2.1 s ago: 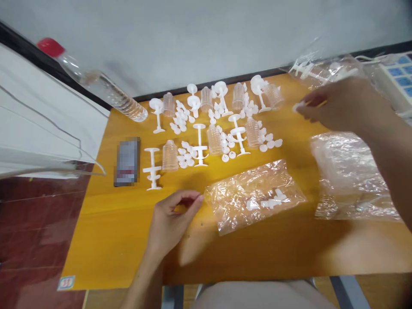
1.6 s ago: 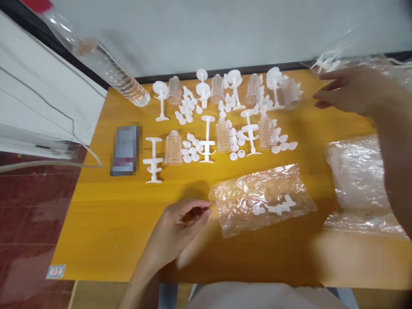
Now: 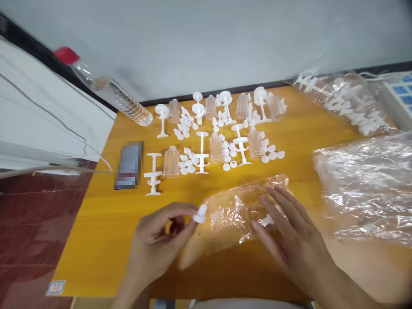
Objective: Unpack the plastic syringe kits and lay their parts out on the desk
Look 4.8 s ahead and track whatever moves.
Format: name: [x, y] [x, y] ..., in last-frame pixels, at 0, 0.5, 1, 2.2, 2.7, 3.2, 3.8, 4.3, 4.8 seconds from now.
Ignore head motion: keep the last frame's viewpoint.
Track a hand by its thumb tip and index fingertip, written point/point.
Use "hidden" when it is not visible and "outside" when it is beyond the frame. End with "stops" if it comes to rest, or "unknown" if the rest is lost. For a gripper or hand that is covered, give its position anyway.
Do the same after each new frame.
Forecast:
clear plastic bag: [241, 215] [254, 213] [254, 213] [253, 204] [254, 204] [255, 207] [255, 207] [241, 215] [250, 216]
small white nozzle: [201, 214] [290, 127] [284, 114] stops
bunch of white nozzles: [265, 221] [265, 221] [265, 221] [265, 221] [259, 215] [253, 219] [247, 221] [223, 234] [221, 234]
left hand: [193, 218]/[195, 217] [235, 207]/[237, 190] [200, 212]/[202, 210] [239, 223]/[247, 216] [246, 224]/[255, 216] [247, 227]/[255, 218] [248, 230]/[251, 215] [219, 235]/[227, 231] [221, 244]/[225, 224]
right hand: [258, 221]/[261, 200] [292, 127]/[296, 130] [294, 113]/[292, 111] [281, 215]/[276, 193] [271, 215]/[267, 209] [263, 215]/[263, 208] [259, 217]/[254, 205] [255, 216]/[251, 207] [248, 226]/[242, 218]

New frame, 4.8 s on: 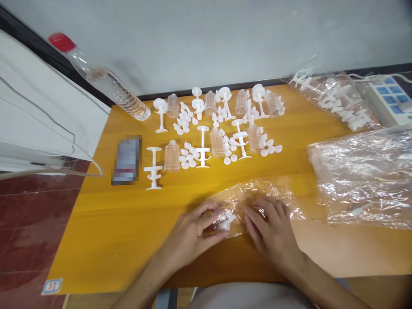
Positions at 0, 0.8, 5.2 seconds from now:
bunch of white nozzles: [225, 221] [191, 209] [289, 110]
pile of empty clear plastic bags: [364, 178] [364, 178] [399, 179]
left hand: [224, 232]/[228, 214] [191, 213]/[197, 204] [399, 227]/[381, 213]
right hand: [250, 215]/[244, 207] [238, 224]/[236, 204] [392, 223]/[368, 228]

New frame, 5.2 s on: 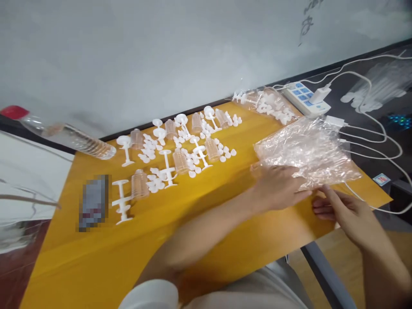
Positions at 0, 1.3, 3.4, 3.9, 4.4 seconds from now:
pile of empty clear plastic bags: [306, 153] [258, 137] hidden hidden [266, 99]
clear plastic syringe kit bag: hidden hidden [266, 129] [281, 173] [280, 175]
clear syringe barrel: hidden hidden [265, 127] [279, 174] [279, 176]
white syringe plunger with cap: hidden hidden [257, 116] [276, 157] [276, 158]
left hand: [312, 188]/[306, 182] [262, 143]/[256, 143] [282, 155]/[284, 150] [284, 223]/[289, 212] [279, 223]/[283, 215]

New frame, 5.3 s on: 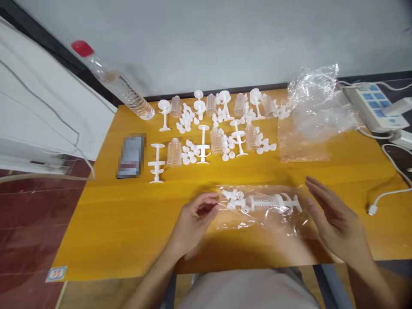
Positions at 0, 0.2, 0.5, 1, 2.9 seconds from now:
clear plastic syringe kit bag: [261, 210] [255, 209] [249, 210] [247, 210] [245, 210]
clear syringe barrel: [263, 203] [254, 203] [251, 204] [247, 206] [281, 166]
white syringe plunger with cap: [288, 203] [281, 205] [275, 205] [272, 209] [344, 194]
white syringe nozzle tip: [243, 203] [237, 202] [232, 203] [229, 203] [246, 148]
left hand: [220, 209]/[217, 200] [212, 204]/[208, 195] [208, 205]/[202, 195] [204, 205]/[198, 195] [202, 218]/[189, 195]
right hand: [305, 205]/[304, 189] [305, 211]/[302, 206] [296, 206]/[292, 211] [295, 210]/[300, 213] [346, 207]/[346, 205]

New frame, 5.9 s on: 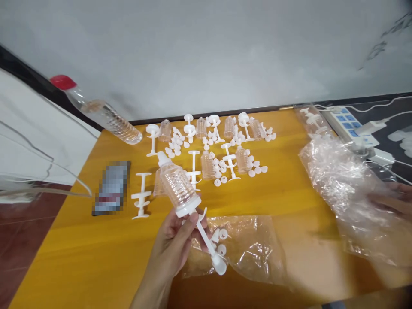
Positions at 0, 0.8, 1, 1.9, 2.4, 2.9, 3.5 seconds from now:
clear syringe barrel: [178, 186] [190, 185] [210, 187] [234, 200] [233, 212] [227, 212] [222, 210]
white syringe plunger with cap: [203, 233] [207, 242] [204, 249] [207, 216] [202, 223] [197, 221] [191, 218]
white syringe nozzle tip: [162, 158] [181, 155] [212, 157] [255, 188] [258, 205] [253, 204] [248, 204]
left hand: [200, 211]/[199, 212] [207, 214]/[204, 216] [211, 220]/[209, 222] [228, 221]/[219, 196] [218, 230]/[217, 208] [213, 228]/[213, 208] [204, 218]/[205, 205]

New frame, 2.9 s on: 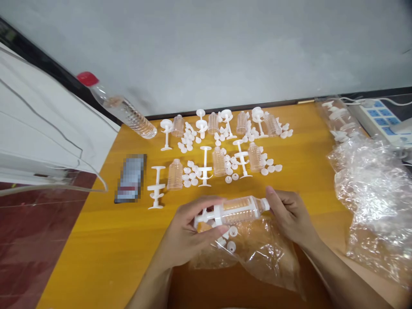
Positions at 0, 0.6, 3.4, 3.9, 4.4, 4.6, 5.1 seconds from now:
clear syringe barrel: [239, 210] [234, 208] [333, 122] [311, 126] [309, 124] stops
white syringe plunger with cap: [209, 217] [203, 214] [279, 139] [297, 129] [295, 128] [297, 127] [296, 124]
white syringe nozzle tip: [266, 204] [260, 205] [305, 115] stops
left hand: [225, 226]/[224, 205] [215, 215]/[216, 202] [283, 143]/[273, 142] [303, 114]/[295, 110] [297, 115]/[291, 110] [296, 114]/[290, 110] [311, 89]/[295, 91]
right hand: [267, 192]/[284, 214] [261, 201]/[263, 208] [337, 115]/[343, 128] [309, 120]/[325, 129] [306, 116]/[321, 126] [305, 116]/[324, 126] [308, 108]/[323, 119]

